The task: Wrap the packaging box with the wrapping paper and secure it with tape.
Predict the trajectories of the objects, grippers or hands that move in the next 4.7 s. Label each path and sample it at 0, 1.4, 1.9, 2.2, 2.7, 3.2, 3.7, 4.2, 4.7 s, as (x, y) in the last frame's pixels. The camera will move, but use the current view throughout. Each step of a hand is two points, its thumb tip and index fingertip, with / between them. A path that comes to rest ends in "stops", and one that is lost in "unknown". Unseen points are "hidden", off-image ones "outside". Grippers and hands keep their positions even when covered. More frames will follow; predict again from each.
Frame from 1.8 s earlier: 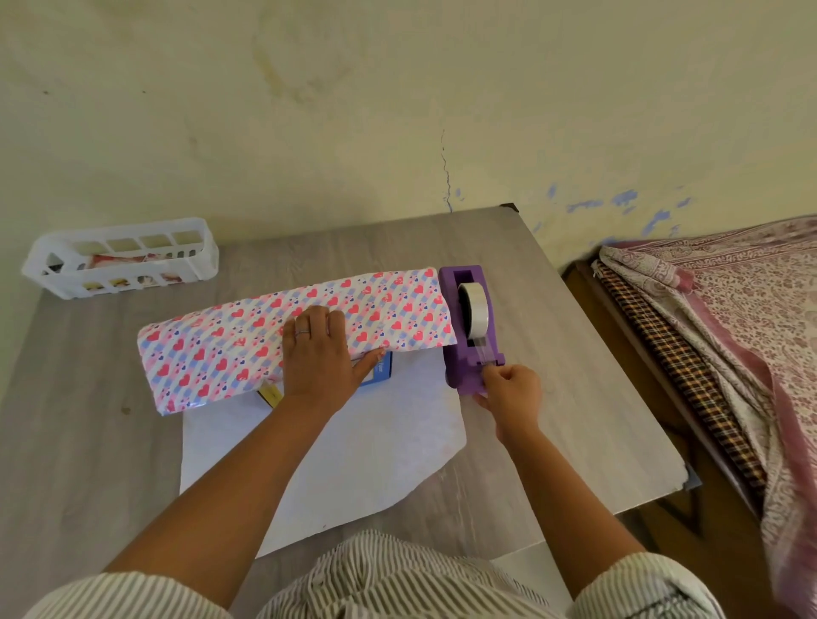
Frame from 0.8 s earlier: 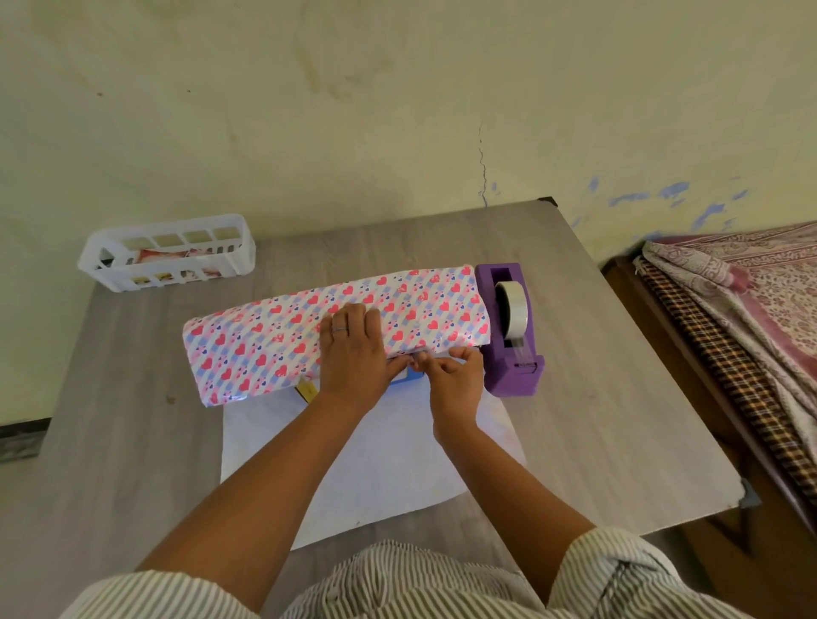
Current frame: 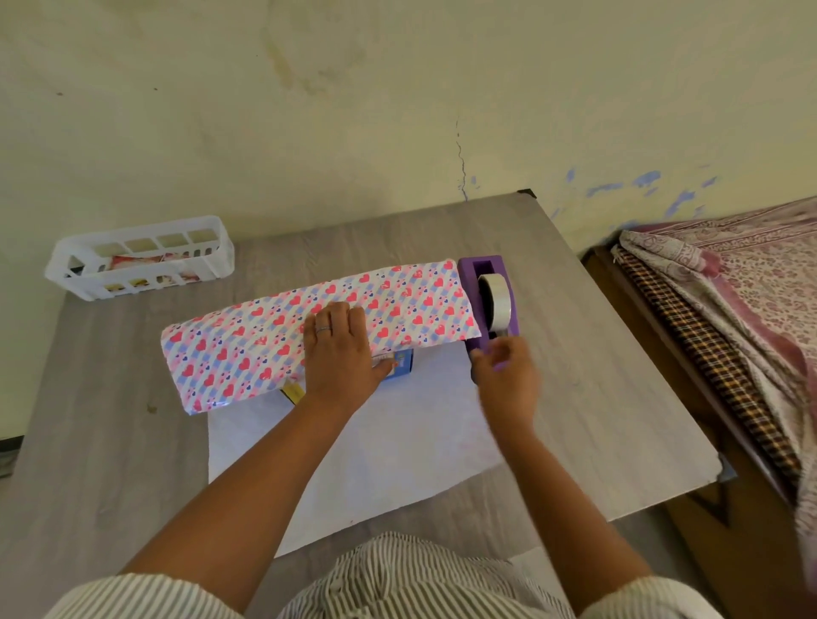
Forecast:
left hand: (391, 366)/(351, 317) (398, 348)/(352, 315) (399, 348)/(352, 315) (398, 350)/(353, 317) (398, 352)/(354, 309) (404, 358)/(352, 317) (396, 361)/(352, 315) stops
right hand: (477, 350)/(488, 348) (514, 361)/(507, 370) (510, 358)/(511, 369) (516, 371)/(506, 377) (412, 345)/(435, 331) (411, 338)/(434, 334) (505, 344)/(507, 347) (511, 342)/(512, 340) (517, 352)/(516, 348)

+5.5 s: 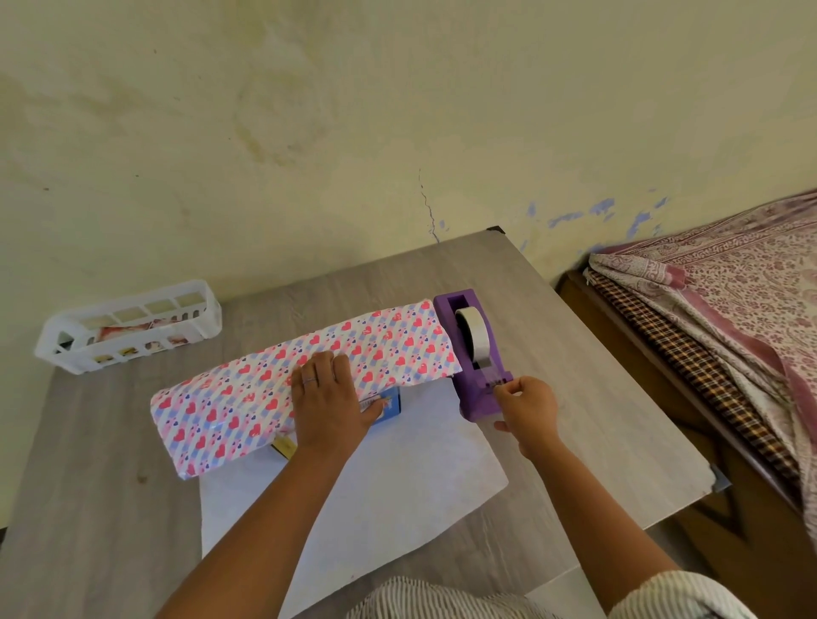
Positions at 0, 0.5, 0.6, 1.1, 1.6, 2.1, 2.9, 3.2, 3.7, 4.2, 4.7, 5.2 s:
heart-patterned wrapping paper: (309, 387) (310, 387) (309, 387) (310, 389) (308, 389) (307, 391) (301, 390) (314, 390) (311, 392) (307, 428) (318, 505) (305, 505)
left hand: (382, 410)/(337, 365) (386, 413)/(340, 367) (385, 404)/(340, 360) (304, 411)/(285, 386) (286, 427)/(285, 391) (284, 427)/(284, 390) (298, 439)/(279, 392) (321, 596)/(319, 529) (285, 579)/(305, 581) (254, 597)/(273, 582) (247, 551)/(228, 577) (356, 529)/(365, 482)
right hand: (496, 389)/(496, 395) (519, 403)/(510, 403) (508, 395)/(500, 390) (414, 379)/(404, 385) (314, 437)/(330, 431) (292, 428)/(315, 426) (367, 470)/(376, 459) (468, 512)/(433, 463) (459, 525)/(453, 524) (441, 506)/(442, 504) (403, 435)/(415, 435) (385, 423)/(400, 421)

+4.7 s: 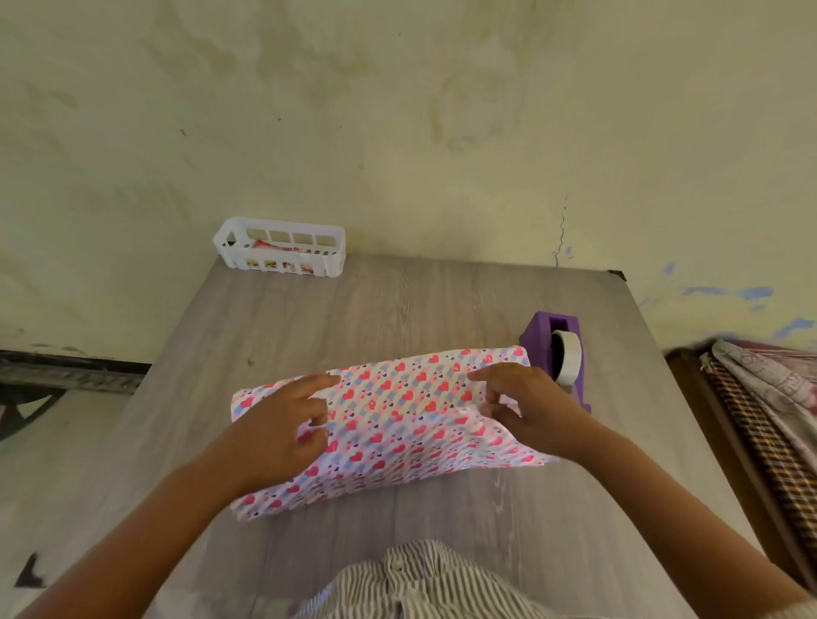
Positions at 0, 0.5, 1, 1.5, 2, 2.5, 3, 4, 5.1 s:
heart-patterned wrapping paper: (393, 426) (379, 424) (386, 415) (376, 408) (377, 406) (378, 402) (382, 400) (378, 402) (375, 401)
left hand: (333, 432)/(315, 442) (419, 458)/(437, 427) (445, 463)/(445, 405) (418, 459)/(429, 404) (418, 430)/(422, 377) (246, 394)/(186, 338) (263, 421)/(250, 431) (440, 445)/(421, 397) (437, 444)/(417, 396)
right hand: (479, 407)/(489, 412) (464, 393)/(476, 399) (523, 416)/(531, 418) (525, 434)/(522, 437) (410, 432)/(416, 393) (419, 427)/(414, 382) (429, 422)/(420, 386) (492, 384)/(516, 364) (563, 396)/(567, 399)

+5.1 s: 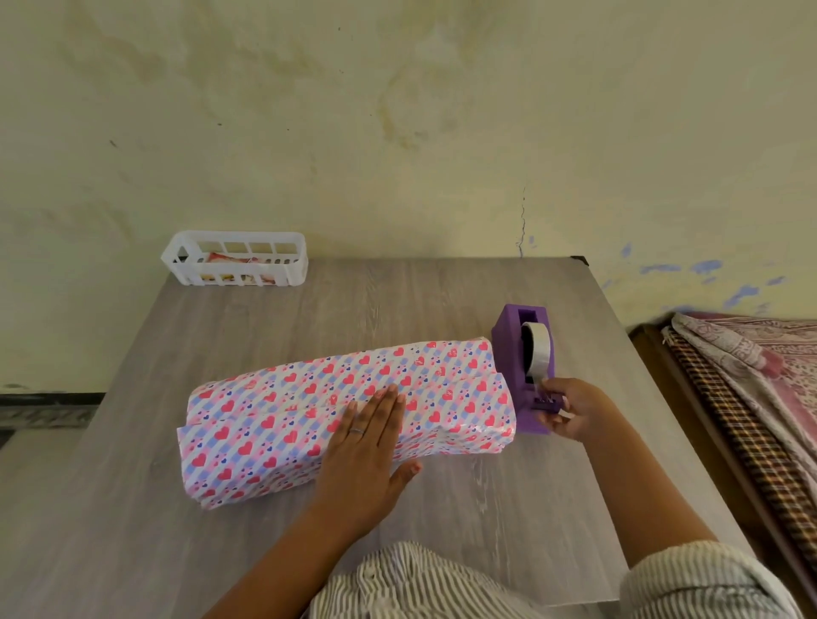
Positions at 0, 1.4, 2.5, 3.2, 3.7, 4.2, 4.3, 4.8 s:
left hand: (415, 453)/(391, 404) (411, 462)/(394, 404) (391, 477)/(371, 425) (379, 492)/(371, 432) (379, 491)/(371, 432) (379, 491)/(373, 435) (379, 482)/(373, 428) (388, 483)/(378, 431)
right hand: (536, 388)/(540, 391) (550, 428)/(546, 433) (398, 376)/(394, 372) (385, 382)/(415, 371) (386, 389)/(410, 379) (393, 384)/(417, 367) (392, 386)/(402, 377) (384, 353)/(412, 330)

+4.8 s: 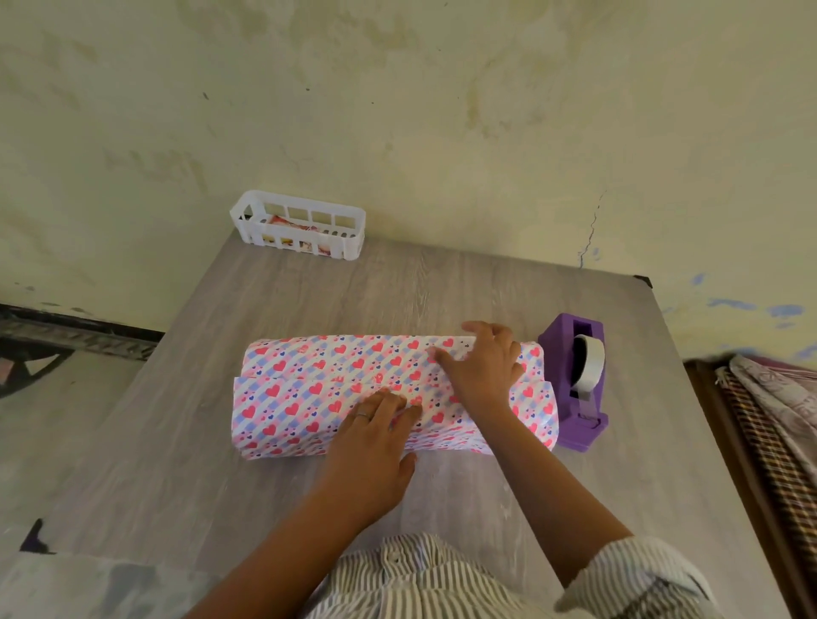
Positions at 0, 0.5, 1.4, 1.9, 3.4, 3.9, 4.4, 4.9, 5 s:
left hand: (421, 469)/(418, 416) (458, 440)/(453, 373) (461, 444)/(462, 371) (462, 444)/(462, 371) (454, 440)/(447, 374) stops
right hand: (435, 341)/(465, 323) (583, 408)/(584, 415) (577, 426)/(574, 427) (569, 458)/(561, 461) (466, 357)/(499, 340) (586, 403)/(581, 413) (583, 410)/(583, 408) (574, 422)/(573, 417) (573, 421)/(570, 419)

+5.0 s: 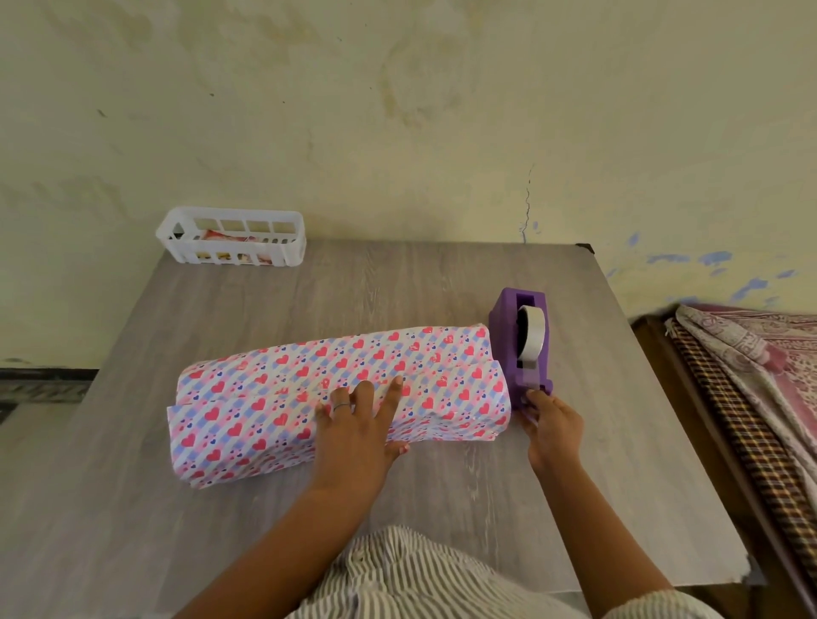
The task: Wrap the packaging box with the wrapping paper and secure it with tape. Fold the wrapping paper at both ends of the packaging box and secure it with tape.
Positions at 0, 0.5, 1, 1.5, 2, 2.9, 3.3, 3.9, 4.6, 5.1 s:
heart-patterned wrapping paper: (340, 400) (341, 398) (340, 396) (344, 392) (344, 393) (351, 388) (431, 262) (400, 347) (384, 387) (376, 390)
blue and yellow packaging box: hidden hidden hidden hidden hidden hidden (440, 226) (393, 303) (377, 341) (373, 340)
left hand: (408, 435)/(393, 367) (410, 432)/(394, 362) (321, 472)/(301, 414) (320, 495)/(300, 430) (324, 484)/(304, 413) (403, 413)/(420, 310) (410, 343)/(313, 238) (350, 374)/(323, 326) (373, 396)/(351, 364) (304, 355)/(324, 358)
right hand: (527, 395)/(524, 394) (538, 407)/(535, 407) (418, 355)/(414, 350) (318, 381)/(321, 384) (312, 376)/(331, 335) (419, 462)/(435, 461) (414, 369)/(454, 285) (429, 390)/(428, 339) (421, 401)/(412, 369) (409, 381)/(411, 367)

